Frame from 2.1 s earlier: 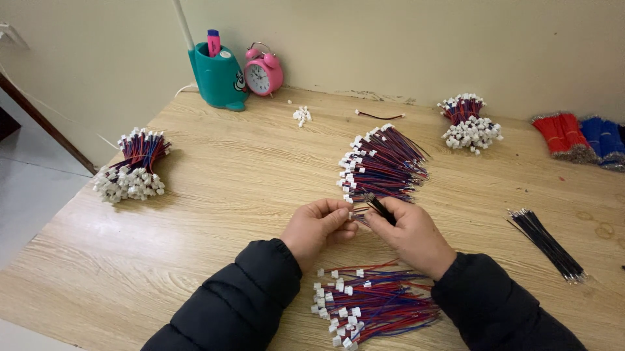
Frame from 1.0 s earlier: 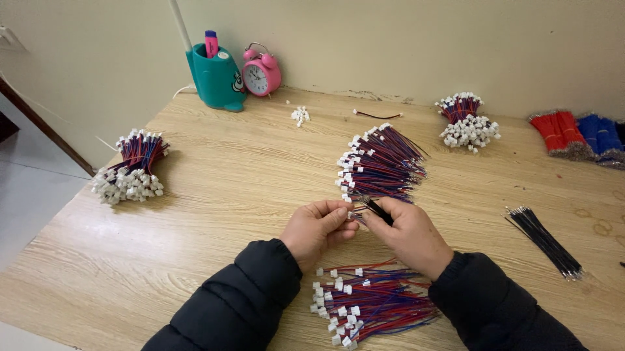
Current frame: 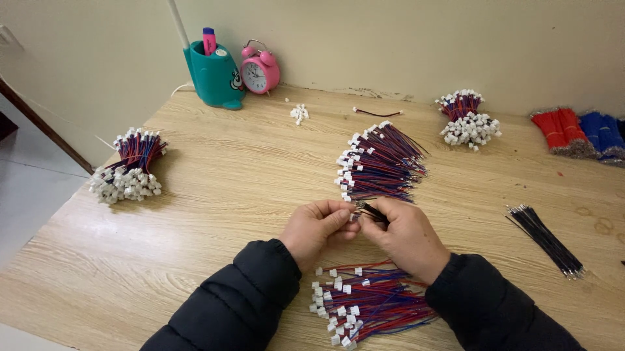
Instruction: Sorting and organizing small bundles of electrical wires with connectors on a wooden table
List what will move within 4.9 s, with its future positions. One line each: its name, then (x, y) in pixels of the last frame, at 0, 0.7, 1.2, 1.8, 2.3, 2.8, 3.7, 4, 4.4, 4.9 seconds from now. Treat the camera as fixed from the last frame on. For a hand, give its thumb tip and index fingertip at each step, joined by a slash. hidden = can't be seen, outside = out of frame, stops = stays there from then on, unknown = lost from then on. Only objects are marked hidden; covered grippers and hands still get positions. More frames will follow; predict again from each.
small bunch of black wires: (375, 213) (375, 218) (374, 236) (364, 240) (386, 225) (386, 221) (373, 219) (383, 211) (383, 209) (380, 205)
red and blue wires with white connector: (355, 217) (358, 210) (367, 213) (369, 212) (370, 212) (367, 207) (367, 207) hidden hidden hidden
red and blue wires with white connector: (378, 265) (378, 265) (360, 257) (351, 252) (393, 261) (378, 236) (375, 239) (377, 236) (375, 233) (373, 232)
left hand: (348, 211)/(353, 209) (334, 202)/(337, 196) (342, 206)/(346, 196) (339, 210)/(345, 201) (348, 216)/(356, 209) (362, 238)/(365, 223) (356, 221)/(357, 215) (355, 218)/(357, 216) stops
right hand: (361, 220)/(366, 222) (375, 225)/(368, 219) (367, 254)/(380, 248) (356, 255)/(370, 249) (369, 247)/(380, 241) (364, 228)/(375, 230) (367, 222)/(358, 225) (371, 214)/(368, 216) (370, 212)/(368, 214) (367, 205)/(361, 209)

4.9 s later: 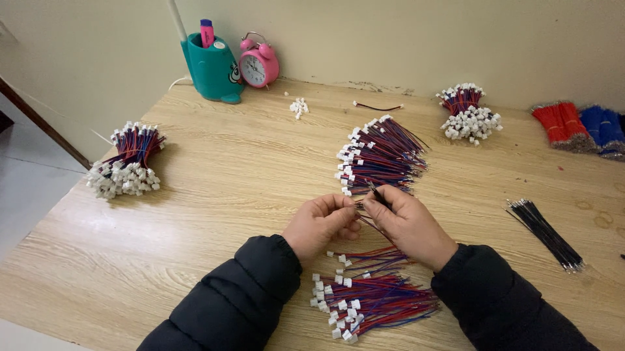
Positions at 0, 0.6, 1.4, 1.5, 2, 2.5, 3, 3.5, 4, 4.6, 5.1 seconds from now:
small bunch of black wires: (381, 199) (382, 203) (379, 201) (379, 201) (379, 200) (373, 206) (374, 207) (404, 169) (360, 220) (369, 197) (370, 206)
red and blue wires with white connector: (375, 225) (363, 213) (360, 211) (360, 211) (360, 211) (356, 210) (356, 214) (371, 211) (370, 202) hidden hidden
red and blue wires with white connector: (367, 254) (367, 254) (367, 254) (367, 254) (367, 254) (367, 254) (367, 254) (367, 254) (359, 254) (373, 225) (369, 226)
left hand: (356, 210)/(356, 210) (348, 205)/(352, 203) (347, 205)/(350, 202) (347, 205)/(350, 202) (347, 206)/(351, 202) (348, 207)/(350, 203) (348, 209)/(351, 205) (338, 200)/(340, 195) (333, 259)/(337, 238) (344, 218)/(348, 211) (348, 215)/(348, 211)
right hand: (367, 199)/(362, 204) (368, 208)/(365, 207) (365, 208)/(368, 210) (366, 209)/(368, 210) (366, 208)/(367, 208) (360, 212)/(365, 211) (361, 210)/(364, 210) (395, 173)/(389, 181) (356, 223)/(356, 227) (362, 203)/(365, 213) (357, 215)/(354, 221)

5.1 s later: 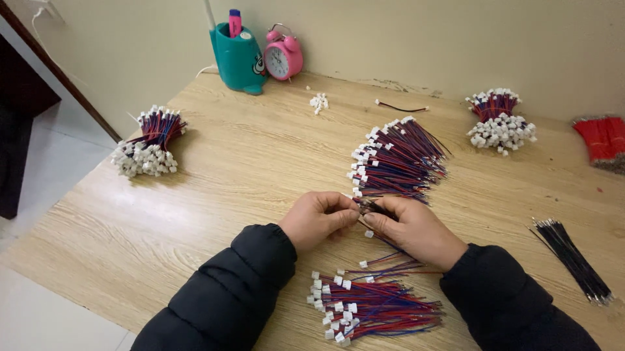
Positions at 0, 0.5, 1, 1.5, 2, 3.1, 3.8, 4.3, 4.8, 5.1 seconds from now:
red and blue wires with white connector: (374, 229) (376, 226) (367, 217) (367, 216) (366, 215) (366, 217) (380, 205) (371, 199) hidden hidden
red and blue wires with white connector: (390, 244) (390, 244) (390, 244) (390, 244) (390, 244) (390, 244) (384, 228) (391, 240) (391, 241) (389, 234)
left hand: (357, 215)/(358, 212) (352, 209)/(359, 204) (351, 209)/(359, 204) (352, 209)/(359, 204) (353, 209)/(359, 204) (357, 211)/(363, 207) (357, 210)/(359, 194) (366, 217)/(367, 212) stops
right hand: (365, 217)/(362, 222) (369, 214)/(365, 212) (372, 216)/(373, 214) (373, 215)/(373, 216) (373, 215)/(375, 216) (371, 213)/(372, 217) (383, 230)/(394, 227) (379, 207)/(374, 213) (377, 217)/(376, 225) (378, 206)/(373, 213)

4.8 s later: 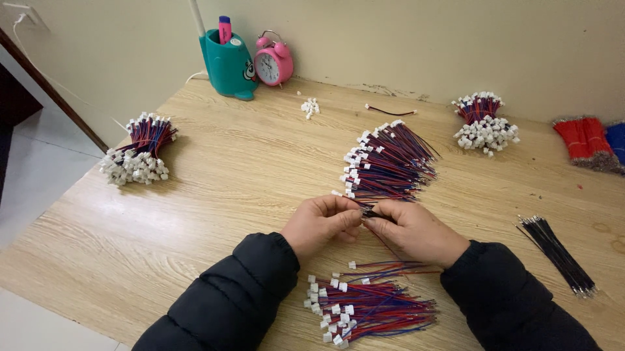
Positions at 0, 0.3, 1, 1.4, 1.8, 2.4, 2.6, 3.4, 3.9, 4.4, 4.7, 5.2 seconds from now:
small bunch of black wires: (378, 215) (381, 206) (381, 204) (385, 202) (386, 203) (386, 204) (385, 204) (384, 205) (383, 205) (382, 208) (380, 208) (376, 211)
red and blue wires with white connector: (386, 241) (384, 234) (376, 224) (370, 219) (364, 213) (364, 212) (364, 212) stops
left hand: (359, 215)/(358, 212) (355, 213)/(356, 213) (353, 207)/(355, 208) (348, 204)/(353, 204) (347, 204)/(350, 195) (348, 204)/(351, 196) (348, 204)/(351, 196) (348, 206)/(353, 201) (349, 208)/(353, 202) stops
right hand: (370, 219)/(370, 226) (371, 208)/(367, 215) (362, 207)/(363, 210) (370, 205)/(368, 210) (367, 211)/(367, 212) (368, 206)/(369, 213) (367, 205)/(368, 214) (368, 207)/(366, 208) (369, 207)/(370, 212) (368, 208)/(371, 210) (368, 210)/(369, 211) (368, 214)/(365, 215)

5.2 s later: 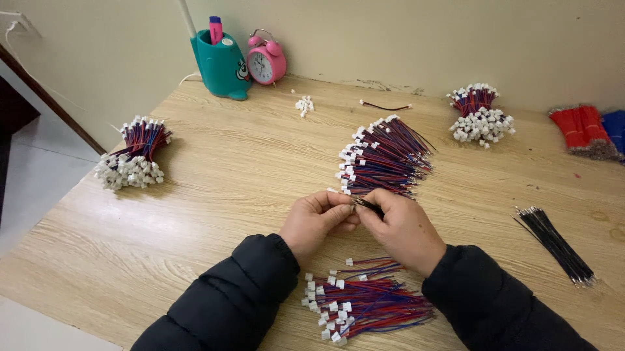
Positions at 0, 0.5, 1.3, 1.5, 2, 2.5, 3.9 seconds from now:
small bunch of black wires: (371, 207) (393, 178) (368, 199) (362, 204) (376, 206) (375, 208) (376, 203)
red and blue wires with white connector: (355, 211) (370, 208) hidden hidden hidden hidden hidden
red and blue wires with white connector: (379, 259) (379, 259) (369, 227) (369, 226) (370, 230) (372, 237) (356, 212)
left hand: (349, 207)/(352, 201) (353, 212)/(354, 195) (353, 230)/(355, 221) (348, 217)/(349, 208) (350, 212)/(350, 209) (346, 207)/(347, 200) (345, 209)/(348, 198)
right hand: (363, 210)/(361, 212) (383, 178)/(380, 183) (368, 205)/(366, 215) (363, 210)/(360, 217) (360, 211)/(356, 212) (358, 213)/(355, 215) (363, 213)/(367, 209)

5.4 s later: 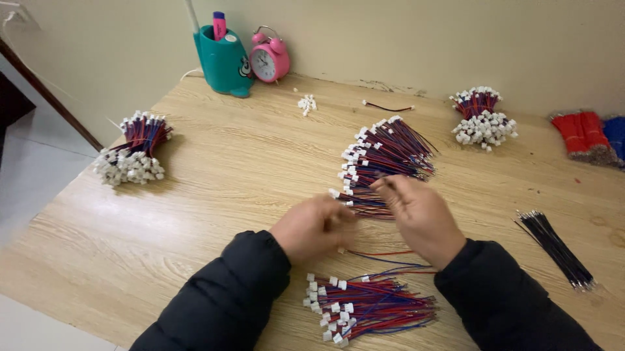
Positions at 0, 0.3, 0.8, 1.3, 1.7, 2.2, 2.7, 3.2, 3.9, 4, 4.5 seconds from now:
small bunch of black wires: (389, 185) (367, 206) (365, 207) (380, 204) (382, 205) (383, 206) (383, 206) (382, 206) (378, 208) (377, 208) (452, 149)
red and blue wires with white connector: (381, 256) (380, 257) (382, 245) (377, 245) (376, 246) (373, 246) (372, 246) (371, 246) (371, 248) (371, 248) (374, 233)
left hand: (351, 243)/(353, 218) (348, 247)/(345, 241) (352, 216)/(352, 210) (352, 212)/(353, 209) (348, 207)/(352, 205) (347, 207)/(353, 203) (351, 209)/(355, 205) (349, 208)/(355, 204) (353, 212)/(356, 207) (353, 213)/(356, 209) (340, 201)/(345, 197)
right hand: (378, 189)/(376, 191) (365, 212)/(364, 214) (365, 214)/(363, 219) (366, 209)/(362, 209) (367, 209)/(365, 210) (367, 210)/(365, 212) (368, 210)/(370, 213) (367, 211)/(369, 213) (365, 211)/(365, 213) (366, 213)/(365, 214) (440, 149)/(428, 163)

